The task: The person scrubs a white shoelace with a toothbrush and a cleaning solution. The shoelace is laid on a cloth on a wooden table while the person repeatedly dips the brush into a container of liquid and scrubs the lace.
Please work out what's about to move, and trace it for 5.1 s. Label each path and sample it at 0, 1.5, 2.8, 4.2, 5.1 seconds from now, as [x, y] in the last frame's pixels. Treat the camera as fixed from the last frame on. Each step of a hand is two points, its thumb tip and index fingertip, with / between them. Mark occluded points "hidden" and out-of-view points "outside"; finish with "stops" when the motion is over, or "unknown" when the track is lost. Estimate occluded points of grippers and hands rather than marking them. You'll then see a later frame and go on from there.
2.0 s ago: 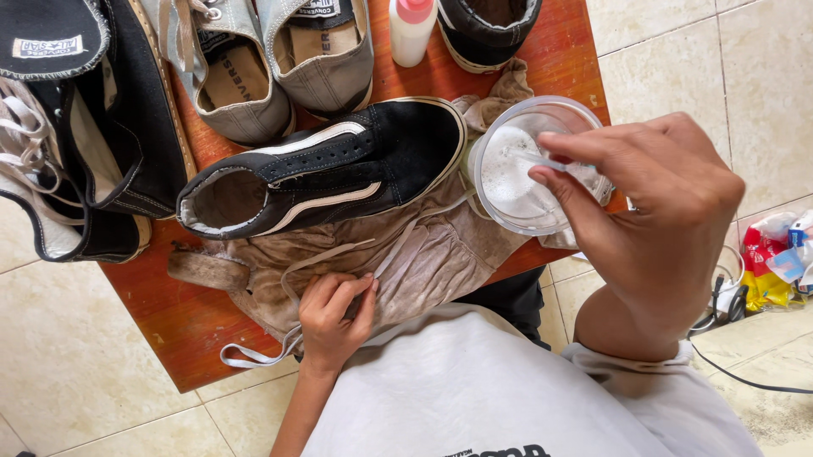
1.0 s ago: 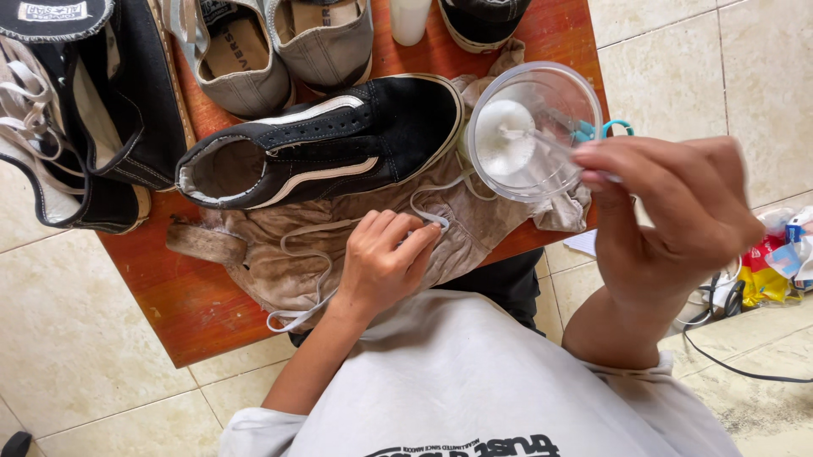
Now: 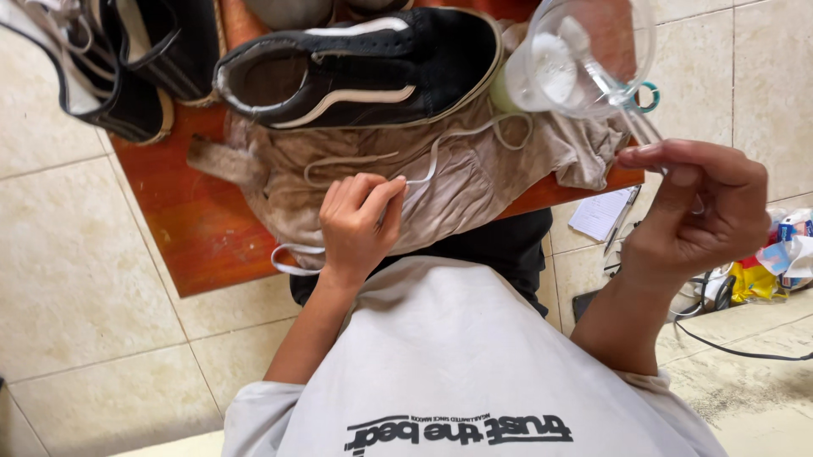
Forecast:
clear toothbrush: [622, 102] [625, 111] [486, 169] [460, 180] [473, 174]
white shoelace: [419, 180] [402, 188] [404, 183] [404, 177] [417, 181]
left hand: [399, 182]/[401, 186] [389, 197]/[389, 186] [389, 189]/[384, 194] [393, 192]/[386, 190] [406, 191]/[402, 192]
right hand: [688, 155]/[676, 149] [642, 144]/[643, 115] [503, 198]/[491, 175] [488, 203]/[469, 188] [491, 202]/[478, 182]

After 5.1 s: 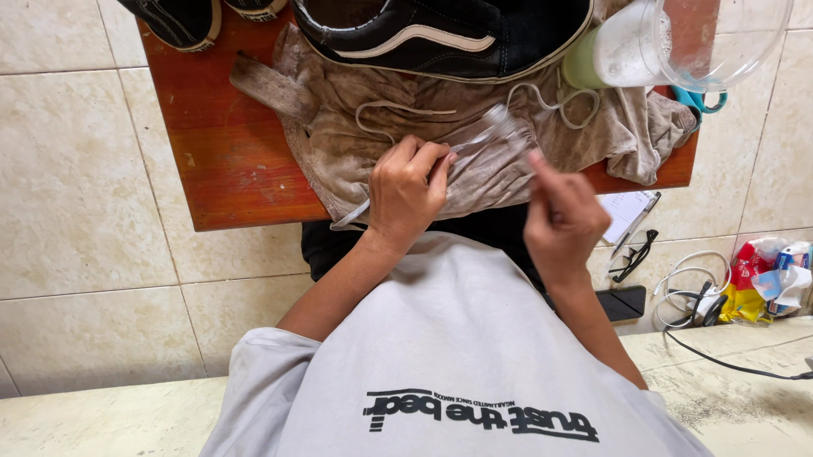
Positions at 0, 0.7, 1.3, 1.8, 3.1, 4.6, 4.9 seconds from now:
clear toothbrush: [523, 147] [486, 174] [487, 170] [532, 136] [488, 171] [516, 151] [514, 152]
left hand: [450, 155]/[445, 155] [440, 158]/[441, 154] [434, 162]/[437, 158] [434, 162]/[434, 163] [427, 164]/[435, 166] [433, 168]/[441, 168] [433, 164]/[435, 166]
right hand: [535, 180]/[530, 156] [509, 194]/[494, 180] [509, 190]/[493, 178] [543, 168]/[538, 148] [507, 191]/[493, 182] [529, 178]/[519, 167] [528, 178]/[519, 164]

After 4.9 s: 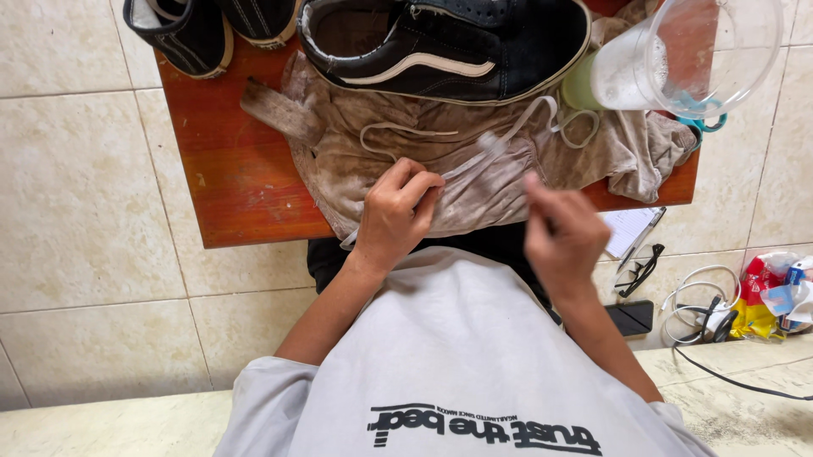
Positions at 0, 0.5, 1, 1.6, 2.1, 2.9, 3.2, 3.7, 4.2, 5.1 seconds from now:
clear toothbrush: [517, 171] [539, 161] [485, 189] [492, 185] [539, 156] [487, 186] [483, 192] [533, 155] [494, 180] [495, 182]
left hand: [438, 184]/[439, 187] [432, 198]/[437, 184] [432, 181]/[428, 179] [435, 192]/[435, 183] [436, 193]/[434, 187] [430, 190]/[424, 185] [427, 184]/[424, 181] [438, 186]/[427, 184] [441, 189]/[433, 183] [422, 191]/[426, 188]
right hand: [531, 197]/[522, 183] [544, 190]/[536, 176] [505, 209]/[494, 206] [512, 209]/[499, 204] [549, 177]/[543, 163] [505, 209]/[492, 201] [504, 208]/[491, 200] [542, 179]/[539, 163] [510, 202]/[496, 192] [503, 198]/[493, 194]

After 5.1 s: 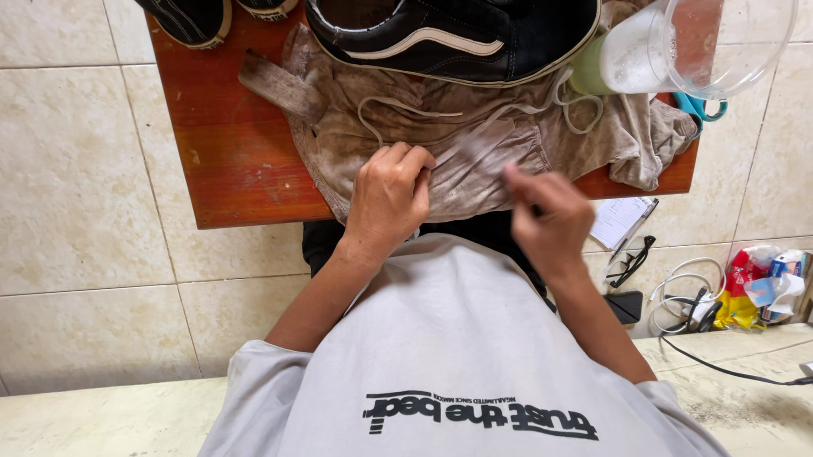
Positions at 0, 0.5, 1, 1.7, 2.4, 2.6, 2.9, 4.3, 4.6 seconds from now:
clear toothbrush: [498, 165] [510, 153] [529, 145] [535, 137] [533, 151] [550, 141] [515, 158] [537, 146] [525, 149]
white shoelace: [446, 155] [449, 153] [447, 154] [446, 153] [457, 142] [456, 149] stops
left hand: [424, 173]/[429, 170] [419, 170]/[430, 165] [431, 168]/[434, 157] [430, 165]/[434, 158] [441, 164]/[450, 152] [437, 170]/[450, 153] [433, 173]/[449, 152] [439, 164]/[438, 162] [440, 162]/[439, 159]
right hand: [506, 182]/[496, 177] [521, 177]/[509, 172] [536, 164]/[530, 158] [542, 159]/[536, 154] [539, 173]/[534, 167] [548, 163]/[543, 159] [524, 178]/[517, 170] [547, 169]/[543, 158] [535, 170]/[531, 161]

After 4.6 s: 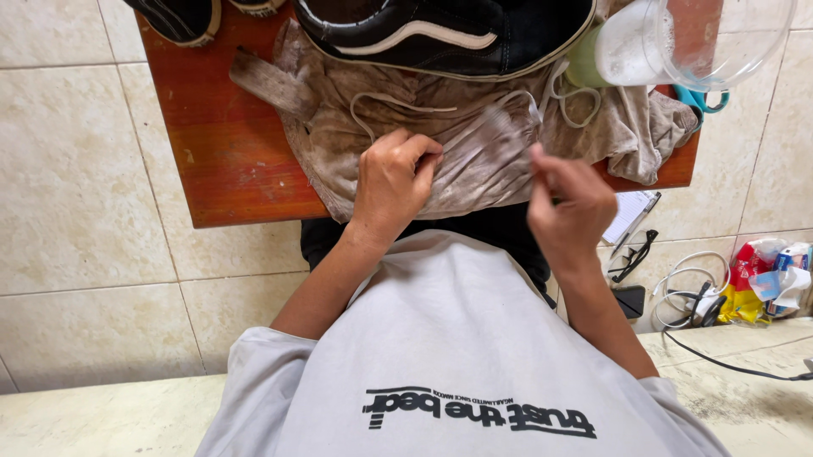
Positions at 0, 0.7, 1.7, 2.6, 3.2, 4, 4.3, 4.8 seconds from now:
clear toothbrush: [523, 143] [755, 106] [747, 46] [755, 109] [527, 174] [507, 160] [493, 167] [508, 160]
white shoelace: [453, 143] [480, 113] [467, 143] [467, 143] [437, 155] [450, 142] [448, 153] [450, 164]
left hand: [438, 157]/[437, 154] [488, 133]/[500, 124] [586, 87]/[648, 64] [449, 156]/[449, 123] [437, 174]/[430, 166] [426, 175]/[426, 181] [426, 179]/[431, 185] [426, 173]/[430, 177]
right hand: [534, 165]/[530, 156] [771, 125]/[808, 130] [710, 21]/[750, 17] [772, 161]/[776, 155] [544, 193]/[561, 210] [520, 188]/[511, 161] [506, 194]/[496, 175] [523, 184]/[519, 165]

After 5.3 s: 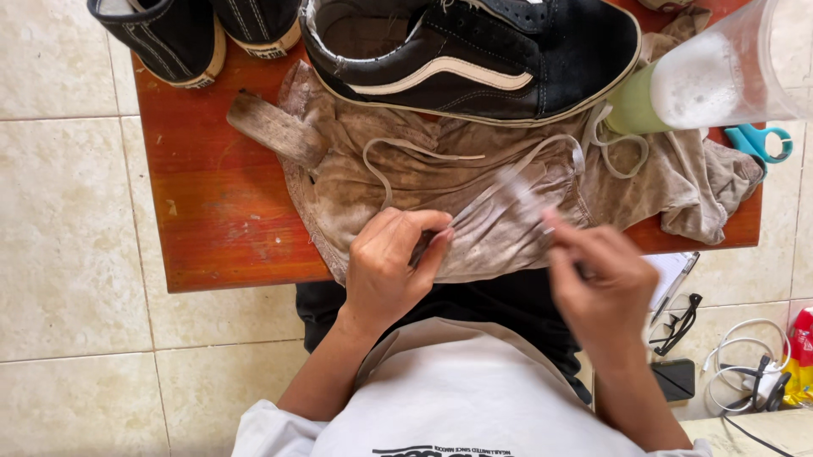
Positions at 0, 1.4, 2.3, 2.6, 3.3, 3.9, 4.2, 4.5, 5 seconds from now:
clear toothbrush: [539, 212] [564, 205] [570, 203] [566, 209] [553, 207] [561, 206] [539, 216] [528, 224] [534, 223]
left hand: [445, 227]/[446, 223] [467, 228]/[464, 222] [449, 225]/[453, 214] [451, 227]/[455, 221] [450, 216]/[452, 215] [425, 231]/[434, 226] [431, 228]/[438, 213] [439, 226]/[432, 217] [436, 221]/[432, 225]
right hand: [557, 245]/[552, 219] [567, 230]/[575, 215] [580, 226]/[586, 208] [572, 233]/[581, 212] [560, 234]/[564, 223] [565, 228]/[573, 208] [554, 240]/[547, 219] [538, 247]/[527, 240] [537, 246]/[539, 246]

